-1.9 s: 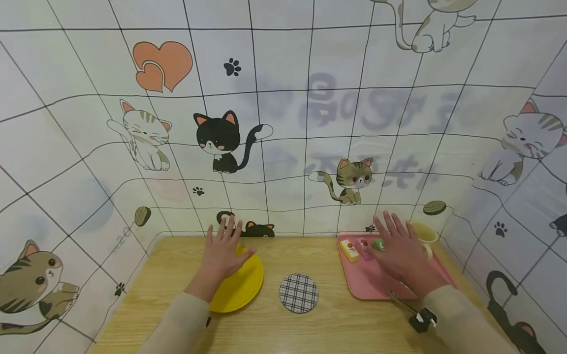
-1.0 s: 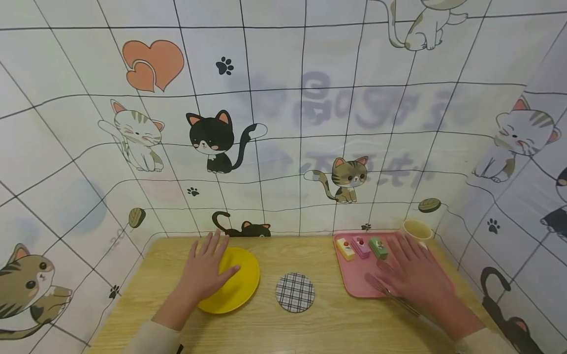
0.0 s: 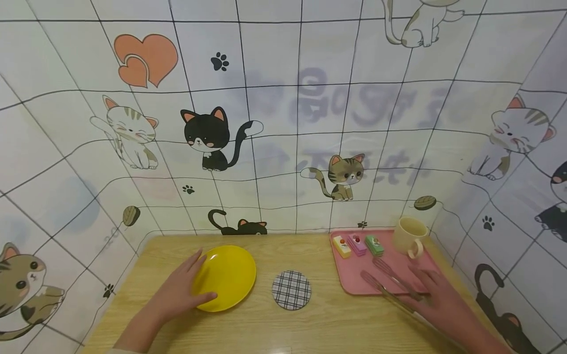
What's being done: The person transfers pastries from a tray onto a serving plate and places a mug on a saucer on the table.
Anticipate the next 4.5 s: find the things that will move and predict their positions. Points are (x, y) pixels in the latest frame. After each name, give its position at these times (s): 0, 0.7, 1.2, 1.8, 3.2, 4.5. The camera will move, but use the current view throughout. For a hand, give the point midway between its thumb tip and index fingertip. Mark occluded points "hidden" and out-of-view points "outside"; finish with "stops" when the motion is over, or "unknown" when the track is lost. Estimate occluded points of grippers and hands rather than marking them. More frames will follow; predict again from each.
metal tongs with white handles: (404, 293) (404, 293) (405, 292) (405, 292) (405, 272) (406, 265)
left hand: (215, 274) (209, 284) stops
right hand: (408, 282) (418, 304) (417, 307) (422, 313) (426, 297) (427, 290)

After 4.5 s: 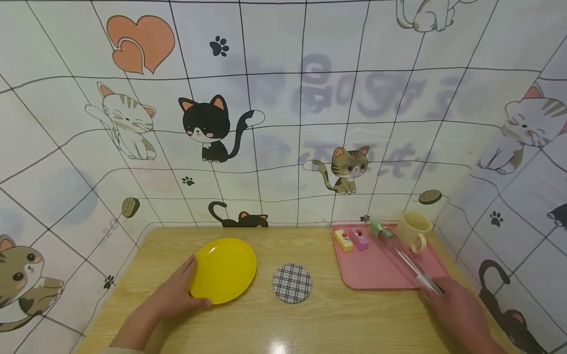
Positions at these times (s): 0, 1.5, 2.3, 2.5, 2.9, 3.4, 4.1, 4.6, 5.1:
metal tongs with white handles: (411, 263) (358, 258) (319, 255) (309, 254) (292, 253) (272, 254) (260, 255) stops
green cake slice: (380, 231) (322, 230) (281, 236) (272, 236) (255, 237) (235, 244) (226, 246) stops
right hand: (430, 286) (380, 276) (341, 270) (331, 265) (314, 263) (294, 264) (281, 265) stops

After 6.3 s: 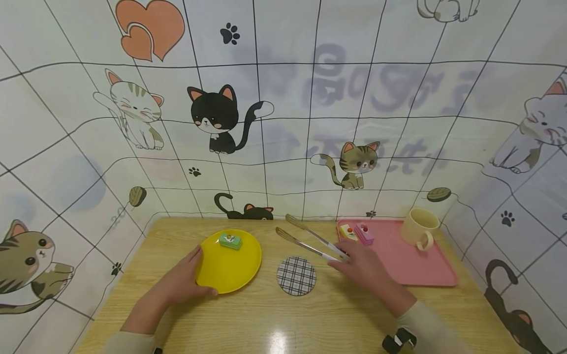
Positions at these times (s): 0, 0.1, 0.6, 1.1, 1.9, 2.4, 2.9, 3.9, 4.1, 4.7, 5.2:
metal tongs with white handles: (315, 243) (322, 241) (358, 242) (389, 246) (396, 257) (394, 260) (395, 262) (393, 253) (391, 252) (369, 248) (346, 248)
pink cake slice: (364, 233) (364, 233) (364, 233) (364, 233) (364, 233) (364, 233) (365, 232) (362, 220) (357, 218) (333, 216) (307, 220)
right hand: (335, 256) (341, 256) (375, 263) (402, 266) (414, 279) (413, 281) (413, 283) (411, 276) (409, 274) (389, 269) (365, 269)

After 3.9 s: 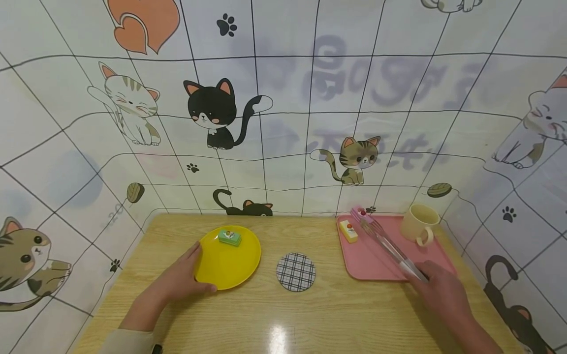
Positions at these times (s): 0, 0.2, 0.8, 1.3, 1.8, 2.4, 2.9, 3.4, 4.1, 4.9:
metal tongs with white handles: (393, 250) (390, 248) (369, 245) (346, 245) (327, 247) (302, 253) (287, 257) (270, 261) (257, 258) (251, 258)
pink cake slice: (361, 216) (357, 215) (332, 212) (307, 217) (288, 224) (265, 233) (250, 240) (232, 247) (219, 244) (215, 246)
right hand: (411, 273) (409, 271) (388, 266) (365, 266) (347, 262) (324, 268) (311, 270) (294, 271) (278, 270) (272, 270)

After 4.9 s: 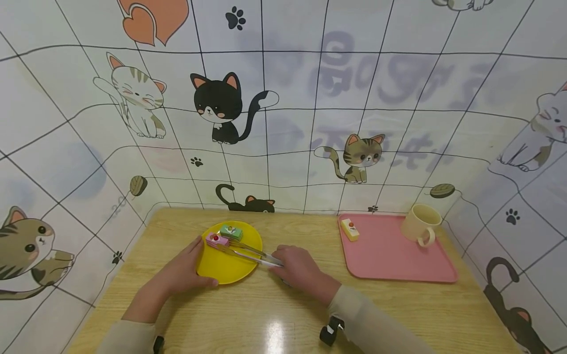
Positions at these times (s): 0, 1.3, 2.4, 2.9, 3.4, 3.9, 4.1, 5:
metal tongs with white handles: (253, 254) (262, 252) (331, 247) (359, 243) (375, 245) (379, 252) stops
right hand: (274, 267) (286, 267) (352, 268) (377, 264) (391, 266) (397, 271) (398, 272) (395, 276)

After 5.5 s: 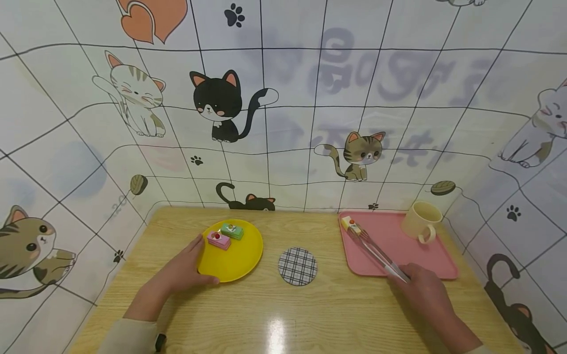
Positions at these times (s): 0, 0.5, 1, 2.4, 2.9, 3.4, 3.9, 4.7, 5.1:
metal tongs with white handles: (379, 254) (378, 252) (378, 251) (344, 250) (323, 254) (307, 256) (296, 255) (273, 255) (267, 254)
yellow cake slice: (351, 225) (350, 223) (348, 221) (308, 225) (285, 233) (269, 241) (257, 243) (234, 251) (227, 252)
right hand: (395, 275) (395, 272) (394, 271) (363, 270) (345, 267) (332, 265) (320, 263) (298, 260) (290, 261)

